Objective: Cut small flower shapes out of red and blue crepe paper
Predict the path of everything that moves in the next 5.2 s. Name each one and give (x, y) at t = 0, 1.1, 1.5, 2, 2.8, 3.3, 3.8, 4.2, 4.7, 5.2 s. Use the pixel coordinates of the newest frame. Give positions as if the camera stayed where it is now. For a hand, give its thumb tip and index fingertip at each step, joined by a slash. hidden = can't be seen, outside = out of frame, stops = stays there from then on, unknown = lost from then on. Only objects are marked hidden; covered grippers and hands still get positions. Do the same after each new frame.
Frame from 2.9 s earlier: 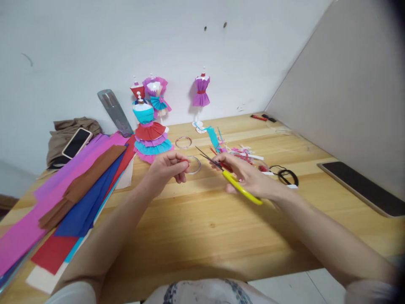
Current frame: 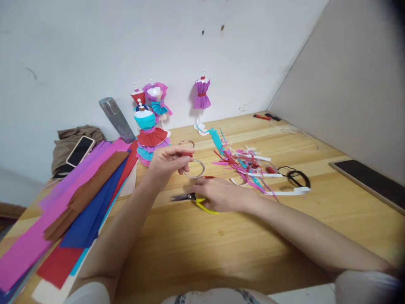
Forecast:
small piece of red crepe paper: (188, 155) (200, 162) (202, 163) (200, 162) (201, 162) (202, 164) (202, 164) (199, 165) (199, 167) (201, 168)
left hand: (194, 160)/(194, 154) (194, 165)/(202, 154) (207, 165)/(203, 169) (205, 164)/(203, 164) (206, 163)/(206, 166) (205, 167)/(204, 165) (206, 171)/(204, 162) (206, 171)/(204, 162) (201, 175)/(205, 166) (203, 171)/(204, 170)
right hand: (203, 199)/(190, 195) (197, 167)/(199, 164) (202, 166)/(199, 167) (201, 163)/(196, 165) (201, 160)/(203, 162) (202, 162)/(201, 163) (202, 161)/(204, 164) (200, 166)/(202, 163) (200, 166)/(204, 165) (200, 165)/(204, 165)

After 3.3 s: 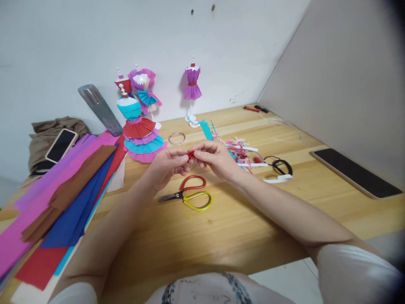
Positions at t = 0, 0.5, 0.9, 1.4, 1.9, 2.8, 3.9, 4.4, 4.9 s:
small piece of red crepe paper: (190, 155) (191, 155) (188, 156) (189, 158) (190, 159) (187, 160) stops
left hand: (193, 158)/(193, 156) (194, 162)/(193, 153) (194, 162)/(193, 153) (190, 166)/(194, 158) (192, 162)/(193, 162) (186, 162)/(188, 162) (186, 162)/(186, 166) (189, 166)/(185, 166) (189, 166)/(183, 168)
right hand: (190, 153)/(190, 154) (190, 152)/(193, 156) (189, 157)/(191, 155) (188, 157)/(194, 157) (189, 156)/(194, 157) (187, 158)/(191, 157) (186, 162)/(194, 161) stops

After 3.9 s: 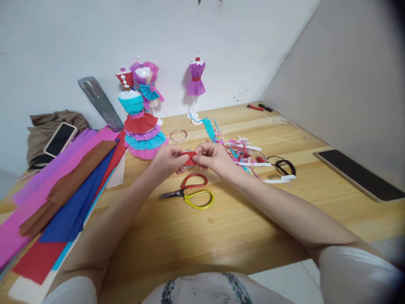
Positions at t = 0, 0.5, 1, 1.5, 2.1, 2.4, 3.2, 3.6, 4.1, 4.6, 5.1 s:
scissors with red and yellow handles: (187, 193) (187, 193) (187, 193) (187, 193) (206, 167) (203, 166) (195, 162) (194, 162) (192, 162) (192, 161) (194, 158)
small piece of red crepe paper: (190, 158) (189, 160) (188, 160) (181, 147) (154, 124) (165, 129) (172, 136) (173, 138) (171, 136) stops
left hand: (188, 159)/(188, 164) (191, 164)/(187, 163) (191, 163)/(185, 166) (185, 152)/(181, 156) (165, 127)/(157, 134) (174, 132)/(166, 140) (178, 139)/(175, 146) (180, 140)/(176, 146) (176, 138)/(174, 144) (179, 139)/(174, 143) (175, 135)/(175, 140)
right hand: (188, 159)/(196, 159) (189, 160)/(196, 161) (189, 160)/(196, 160) (187, 177)/(189, 175) (205, 173)/(191, 165) unknown

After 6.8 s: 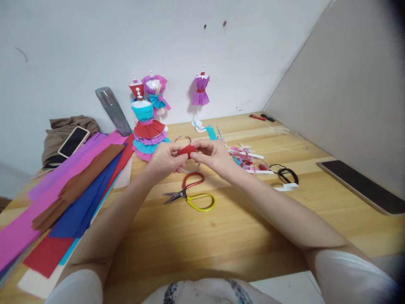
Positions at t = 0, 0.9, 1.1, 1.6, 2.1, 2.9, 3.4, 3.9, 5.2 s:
left hand: (189, 157)/(189, 160) (184, 153)/(180, 157) (186, 155)/(185, 156) (187, 154)/(188, 155) (189, 156)/(188, 158) (191, 153)/(185, 155) (191, 153)/(187, 154) (189, 155)/(184, 156) (188, 156)/(185, 158)
right hand: (187, 155)/(184, 151) (185, 150)/(184, 145) (185, 150)/(188, 150) (185, 151)/(187, 149) (185, 153)/(190, 152) (187, 152)/(193, 152) stops

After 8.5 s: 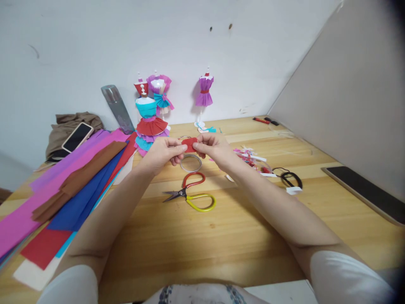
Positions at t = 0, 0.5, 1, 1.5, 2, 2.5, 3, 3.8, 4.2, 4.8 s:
scissors with red and yellow handles: (189, 193) (189, 193) (189, 193) (189, 193) (190, 196) (217, 167) (217, 155) (213, 158) stops
small piece of red crepe paper: (190, 145) (190, 146) (190, 146) (188, 149) (182, 142) (168, 129) (176, 136) (176, 134) (179, 135) (181, 136)
left hand: (191, 149)/(182, 156) (190, 149)/(182, 156) (193, 143)/(183, 151) (193, 149)/(185, 152) (188, 144)/(177, 147) (172, 129)/(163, 136) (179, 136)/(174, 142) (180, 138)/(179, 140) (182, 139)/(187, 135) (184, 140)/(186, 140)
right hand: (187, 146)/(197, 149) (187, 145)/(197, 150) (189, 146)/(198, 149) (190, 143)/(196, 151) (183, 190)/(172, 194) (205, 174)/(187, 151) (190, 146)/(190, 146) (191, 148)/(186, 147) (191, 149)/(185, 142) (192, 150)/(188, 125)

